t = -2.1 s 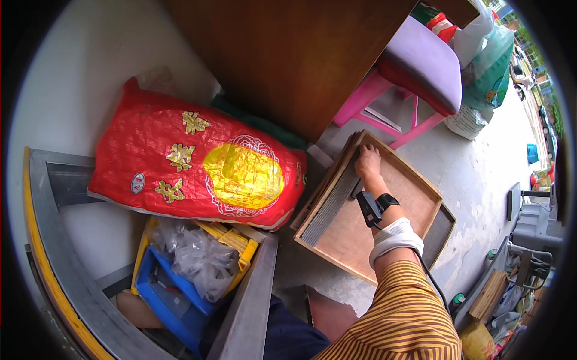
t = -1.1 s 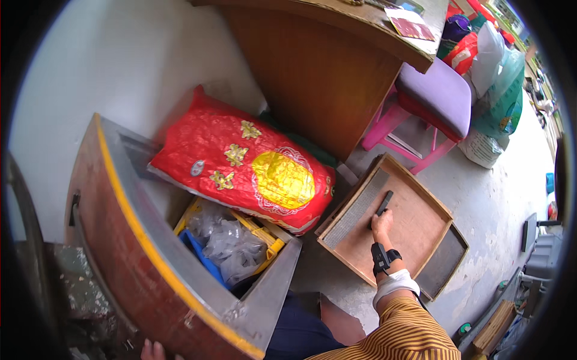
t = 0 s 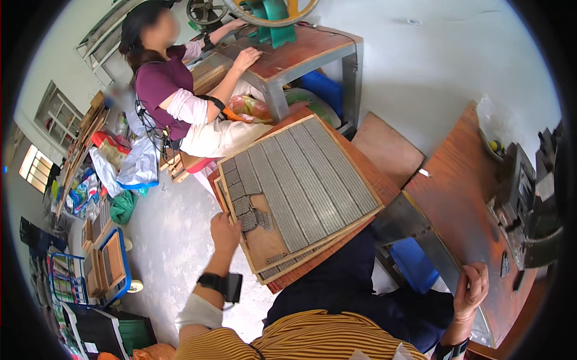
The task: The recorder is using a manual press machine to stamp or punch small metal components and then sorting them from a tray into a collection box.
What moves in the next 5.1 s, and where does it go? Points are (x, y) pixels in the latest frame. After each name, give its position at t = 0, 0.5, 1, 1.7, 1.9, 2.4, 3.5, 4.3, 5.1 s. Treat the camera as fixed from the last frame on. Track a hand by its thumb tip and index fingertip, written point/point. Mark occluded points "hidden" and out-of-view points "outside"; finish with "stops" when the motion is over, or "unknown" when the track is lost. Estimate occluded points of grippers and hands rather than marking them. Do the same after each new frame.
bunch of small ridged metal pieces: (247, 219) (247, 219) (263, 221) (251, 228) (250, 228) (251, 229) (267, 235) (267, 244) (265, 244)
left hand: (239, 223)/(228, 212) (262, 226)/(238, 221) (256, 229)/(268, 222) (246, 224)/(256, 223) (248, 223)/(256, 222) (245, 227)/(258, 222) (258, 247)/(271, 226) (263, 248)/(272, 232) (261, 254)/(268, 237)
right hand: (465, 271)/(467, 268) (471, 261)/(473, 256) (469, 263)/(472, 258) unknown

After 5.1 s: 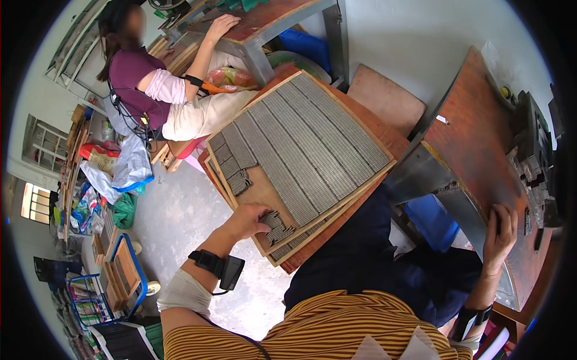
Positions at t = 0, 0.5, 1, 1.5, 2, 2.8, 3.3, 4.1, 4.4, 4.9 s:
bunch of small ridged metal pieces: (271, 221) (269, 221) (267, 219) (265, 216) (265, 212) (264, 215) (260, 198) (490, 196) (489, 197) (488, 192)
left hand: (269, 233)/(273, 213) (268, 232)/(271, 212) (265, 231)/(266, 207) (264, 226)/(262, 209) (267, 231)/(267, 220) (267, 228)/(262, 216) (268, 208)/(262, 191) (478, 215)/(498, 182) (481, 208)/(501, 181) (477, 209)/(487, 164)

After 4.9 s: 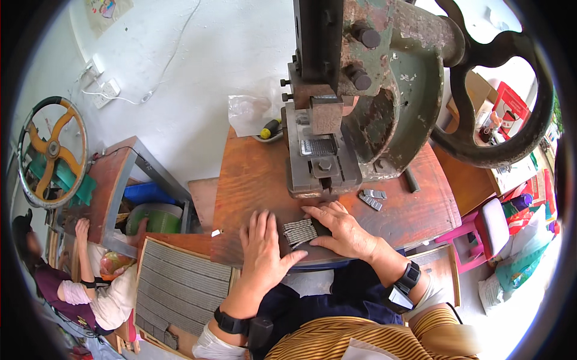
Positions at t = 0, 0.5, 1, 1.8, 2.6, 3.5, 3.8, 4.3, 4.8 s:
bunch of small ridged metal pieces: (300, 232) (303, 232) (302, 232) (307, 145) (315, 149) (324, 146) stops
left hand: (304, 250)/(281, 216) (301, 247)/(288, 213) (302, 245)/(294, 221) (316, 150)/(295, 144) (339, 184)/(299, 133) (332, 199)/(302, 139) stops
right hand: (315, 243)/(306, 208) (313, 246)/(306, 211) (313, 253)/(315, 206) (339, 255)/(337, 234) (353, 182)/(358, 163) (327, 157)/(341, 133) (326, 156)/(336, 132) (331, 160)/(340, 133) (327, 156)/(335, 130)

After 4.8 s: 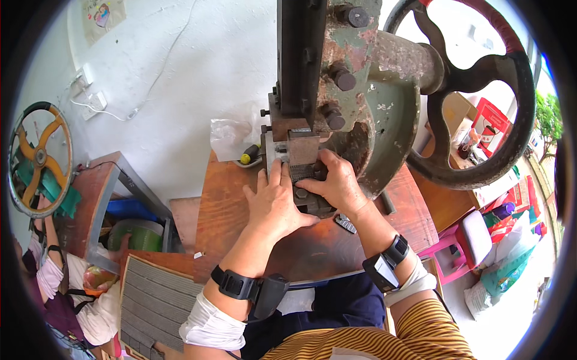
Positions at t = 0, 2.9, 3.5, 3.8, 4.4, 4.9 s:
bunch of small ridged metal pieces: (303, 172) (301, 172) (291, 172) (233, 215) (301, 259) (295, 255)
left hand: (310, 220)/(281, 165) (310, 217)/(280, 163) (303, 180)/(284, 174) (237, 223)/(228, 215) (302, 272)/(286, 238) (293, 273)/(257, 228)

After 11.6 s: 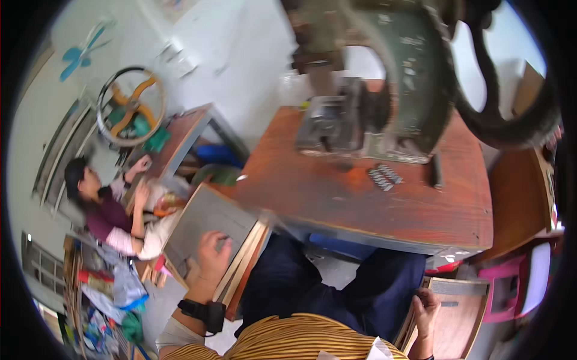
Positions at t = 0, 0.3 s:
left hand: (237, 243)/(231, 235) (192, 282)/(187, 280)
right hand: (416, 297)/(423, 287) (381, 230)/(383, 202)

